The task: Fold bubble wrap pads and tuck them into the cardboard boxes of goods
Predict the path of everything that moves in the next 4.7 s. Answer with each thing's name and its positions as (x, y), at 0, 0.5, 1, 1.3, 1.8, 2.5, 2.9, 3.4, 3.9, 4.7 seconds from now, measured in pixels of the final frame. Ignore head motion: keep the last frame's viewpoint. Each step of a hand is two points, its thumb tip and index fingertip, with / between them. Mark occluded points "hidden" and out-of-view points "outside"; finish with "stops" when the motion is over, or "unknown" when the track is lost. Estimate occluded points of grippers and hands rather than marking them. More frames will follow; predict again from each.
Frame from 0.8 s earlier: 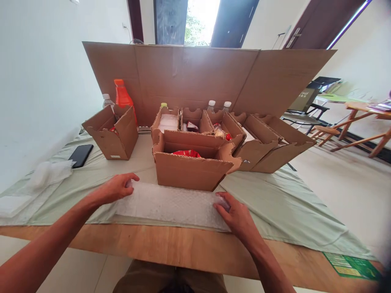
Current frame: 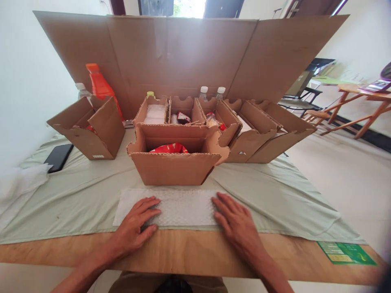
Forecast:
bubble wrap strip: (174, 208) (171, 209) (156, 218) (125, 212) (121, 210) (122, 198) (121, 198) (124, 211) (124, 222) (125, 225)
left hand: (152, 222)/(160, 212) (121, 208)/(116, 206) (103, 189)/(103, 187) (119, 159)/(115, 144) (94, 268)/(110, 233) (111, 221)/(108, 201) (111, 235)/(114, 219) (111, 235)/(119, 226) (111, 248)/(117, 237) (115, 229)/(117, 216)
right hand: (217, 214)/(212, 201) (217, 198)/(216, 190) (199, 236)/(194, 213) (139, 267)/(133, 237) (136, 236)/(132, 229) (138, 231)/(125, 218) (138, 225)/(128, 224) (140, 228)/(133, 220) (137, 237)/(129, 233) (138, 240)/(130, 226)

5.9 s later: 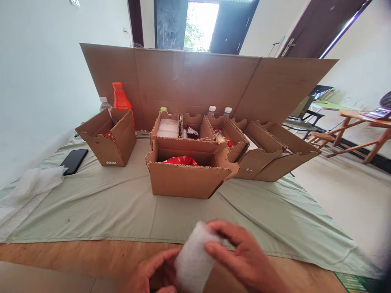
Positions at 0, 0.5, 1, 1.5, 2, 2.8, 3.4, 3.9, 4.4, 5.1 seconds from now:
bubble wrap strip: (195, 259) (230, 152) (206, 165) (204, 167) (140, 126) stops
cardboard box with red snack bags: (188, 169) (188, 167) (186, 166) (188, 168) (189, 170) (194, 188) (155, 197) (118, 189) (111, 183) (123, 164)
left hand: (174, 281)/(181, 246) (168, 179)/(178, 176) (167, 184)/(178, 181) (167, 185)/(178, 182) (167, 185)/(158, 167) (167, 207)/(155, 183) (130, 238)/(113, 216) (114, 240)/(85, 222) (135, 243)/(104, 219) (142, 213)/(126, 192)
right hand: (208, 241)/(206, 237) (238, 150)/(242, 148) (211, 159)/(214, 160) (205, 164)/(208, 165) (217, 189)/(219, 175) (227, 204)/(227, 203) (192, 205)/(191, 198) (156, 177)/(155, 157) (148, 166)/(146, 147) (154, 182)/(148, 170)

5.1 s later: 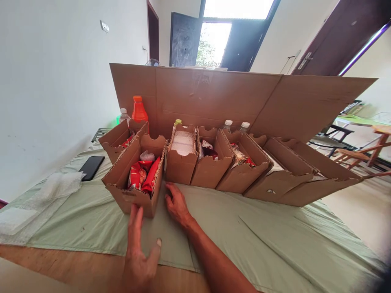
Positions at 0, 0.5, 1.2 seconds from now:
cardboard box with red snack bags: (138, 177) (151, 155) (152, 153)
cardboard box with red and white packet: (121, 139) (121, 139) (123, 149)
left hand: (154, 233)/(140, 207) (156, 188)/(150, 170) (120, 154)/(122, 145)

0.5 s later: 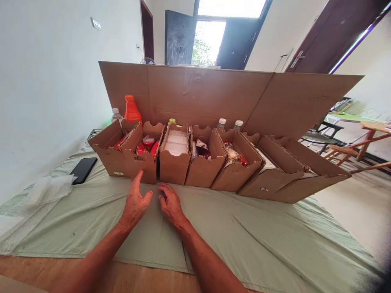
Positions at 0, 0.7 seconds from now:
left hand: (149, 189)/(142, 170) (111, 155)/(112, 146)

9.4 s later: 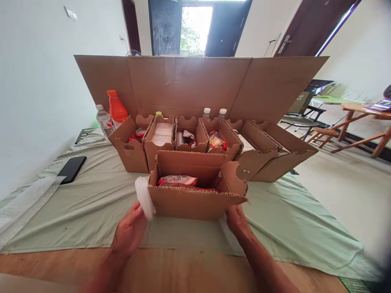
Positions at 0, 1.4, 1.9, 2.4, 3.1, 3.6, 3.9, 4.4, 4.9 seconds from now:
cardboard box with red and white packet: (194, 187) (191, 177) stops
bubble wrap strip: (145, 198) (197, 268) (212, 251) (196, 236) (198, 235) (198, 235) (195, 235) (152, 257) (131, 244)
left hand: (144, 204)/(151, 196) (183, 279)/(190, 239) (144, 247)/(142, 254) (151, 233)/(152, 213) (170, 248)/(175, 225) (154, 226)/(158, 214) (151, 223)/(155, 217) (117, 254)/(126, 233) (111, 275)/(125, 259)
right hand: (221, 188)/(213, 192) (202, 277)/(191, 270) (268, 240)/(264, 223) (236, 237)/(238, 218) (242, 239)/(238, 222) (244, 236)/(245, 222) (243, 235)/(240, 223) (214, 241)/(202, 229) (131, 189)/(119, 183)

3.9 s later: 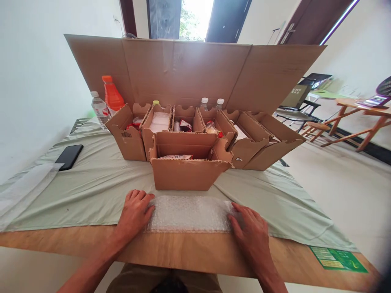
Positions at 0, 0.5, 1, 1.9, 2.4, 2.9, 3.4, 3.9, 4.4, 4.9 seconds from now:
bubble wrap strip: (189, 214) (150, 230) (131, 220) (135, 205) (138, 202) (133, 211) (133, 210) (131, 215) stops
left hand: (149, 204)/(153, 200) (119, 229)/(126, 212) (114, 245)/(126, 234) (118, 236)/(122, 239) (120, 226)/(123, 213) (117, 248)/(123, 235) (118, 236)/(123, 221) (120, 234)/(124, 227) (119, 240)/(123, 229) (123, 233)/(125, 220)
right hand: (233, 214)/(230, 204) (206, 216)/(196, 206) (130, 172)/(118, 166) (152, 229)/(146, 220) (145, 240)/(134, 232) (140, 239)/(130, 240) (143, 239)/(134, 233) (143, 231)/(134, 226) (143, 231)/(134, 227) (146, 228)/(136, 224)

